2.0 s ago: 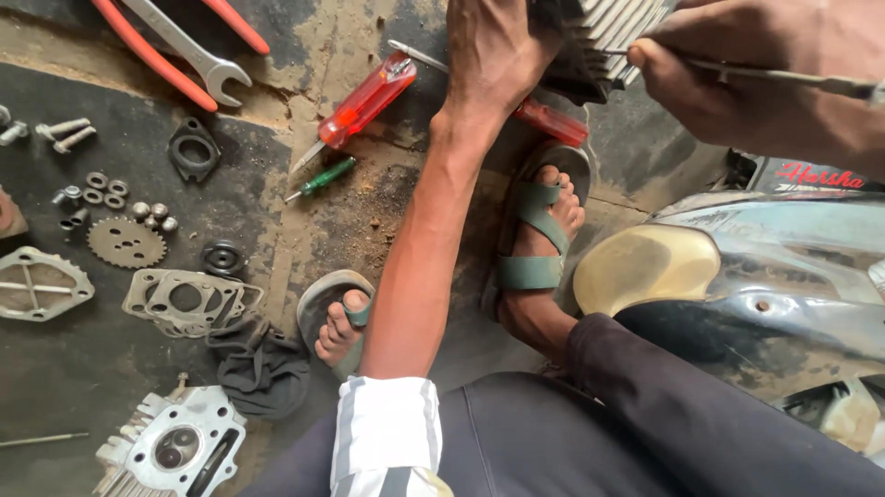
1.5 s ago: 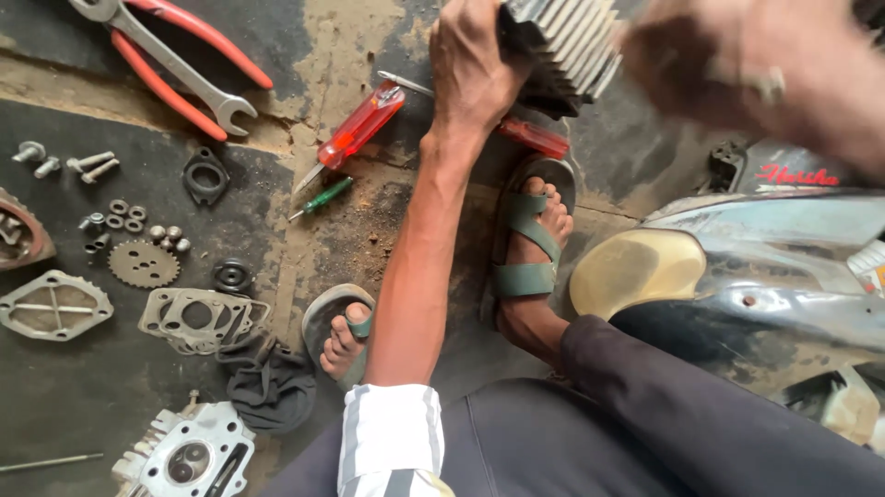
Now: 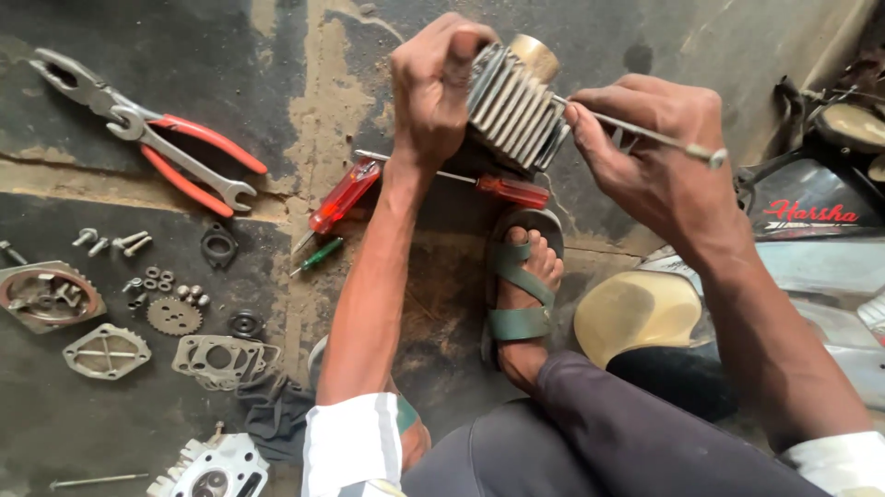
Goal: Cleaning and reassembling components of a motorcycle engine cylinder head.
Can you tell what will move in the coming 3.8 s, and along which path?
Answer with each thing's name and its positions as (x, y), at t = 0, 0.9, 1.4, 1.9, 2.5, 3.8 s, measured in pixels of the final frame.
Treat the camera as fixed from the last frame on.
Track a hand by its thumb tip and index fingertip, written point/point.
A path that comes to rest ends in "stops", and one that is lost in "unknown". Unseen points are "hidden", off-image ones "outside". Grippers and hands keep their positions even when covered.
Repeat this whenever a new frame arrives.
finned engine cylinder block: (514, 105) (471, 104) (469, 102) (462, 98) (453, 104) (451, 105)
long thin metal bolt: (643, 131) (612, 67) (606, 62) (627, 60) (611, 66) hidden
left hand: (466, 54)/(487, 56) (378, 54)/(430, 51) (373, 58)/(414, 61) (371, 51)/(390, 43) (356, 71)/(386, 63) (370, 68)/(351, 41)
right hand: (572, 112)/(570, 96) (534, 69)/(536, 79) (539, 72)/(536, 78) (530, 82)/(533, 96) (515, 73)/(513, 93) (514, 64)/(523, 77)

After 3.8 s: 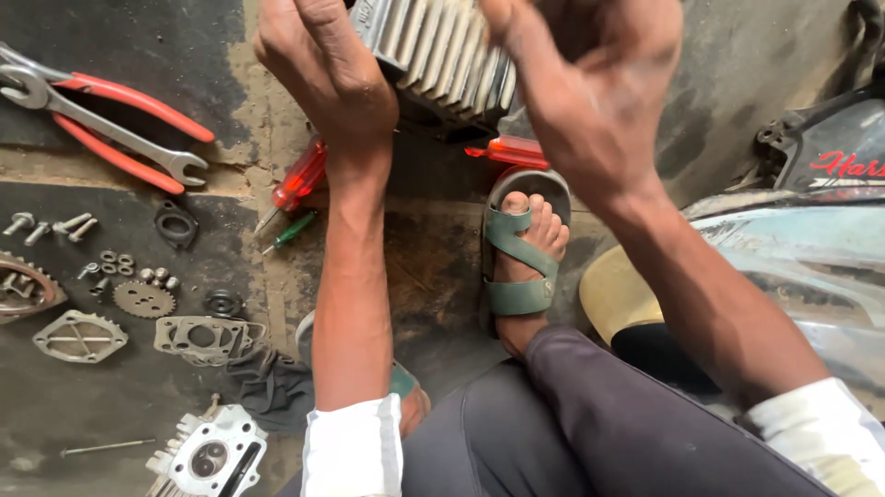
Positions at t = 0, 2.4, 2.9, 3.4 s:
finned engine cylinder block: (436, 55) (462, 100) (479, 105) (522, 68)
long thin metal bolt: hidden (619, 17) (655, 26) hidden
left hand: (324, 8)/outside (406, 18)/(403, 43) (431, 74)/(424, 97) (404, 186)/(399, 197)
right hand: (512, 4)/(525, 22) (624, 48)/(613, 53) (682, 5)/(657, 17) unknown

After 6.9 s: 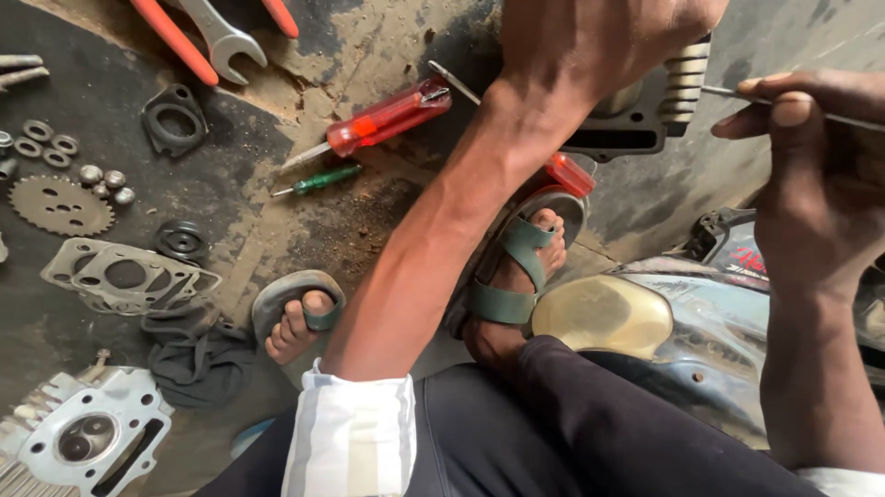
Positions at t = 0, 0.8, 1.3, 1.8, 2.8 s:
finned engine cylinder block: hidden (662, 99) (693, 95) (713, 98) (700, 86)
long thin metal bolt: (823, 115) outside outside outside outside
right hand: (789, 109)/(773, 105) (814, 85)/(798, 92) (830, 101)/(818, 103) outside/(883, 101) (807, 121)/(791, 122)

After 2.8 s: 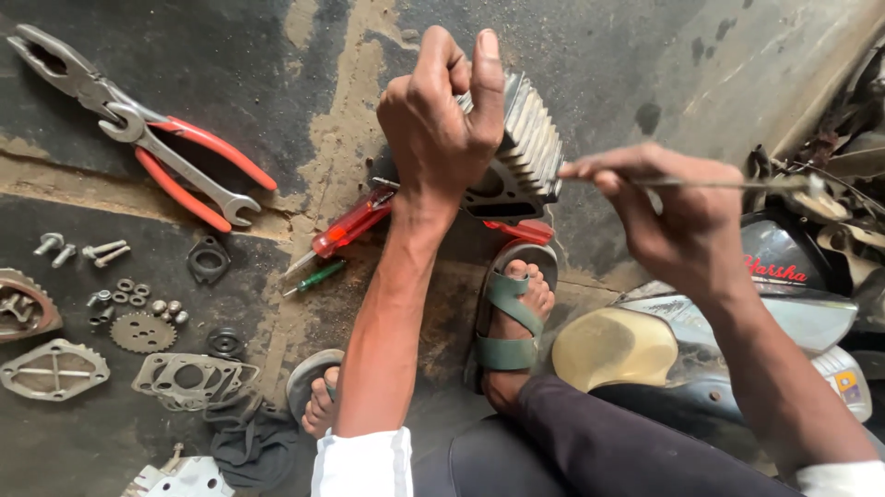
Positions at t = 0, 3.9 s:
long thin metal bolt: (689, 184) (634, 154)
right hand: (597, 157)/(588, 159) (558, 152)/(557, 150)

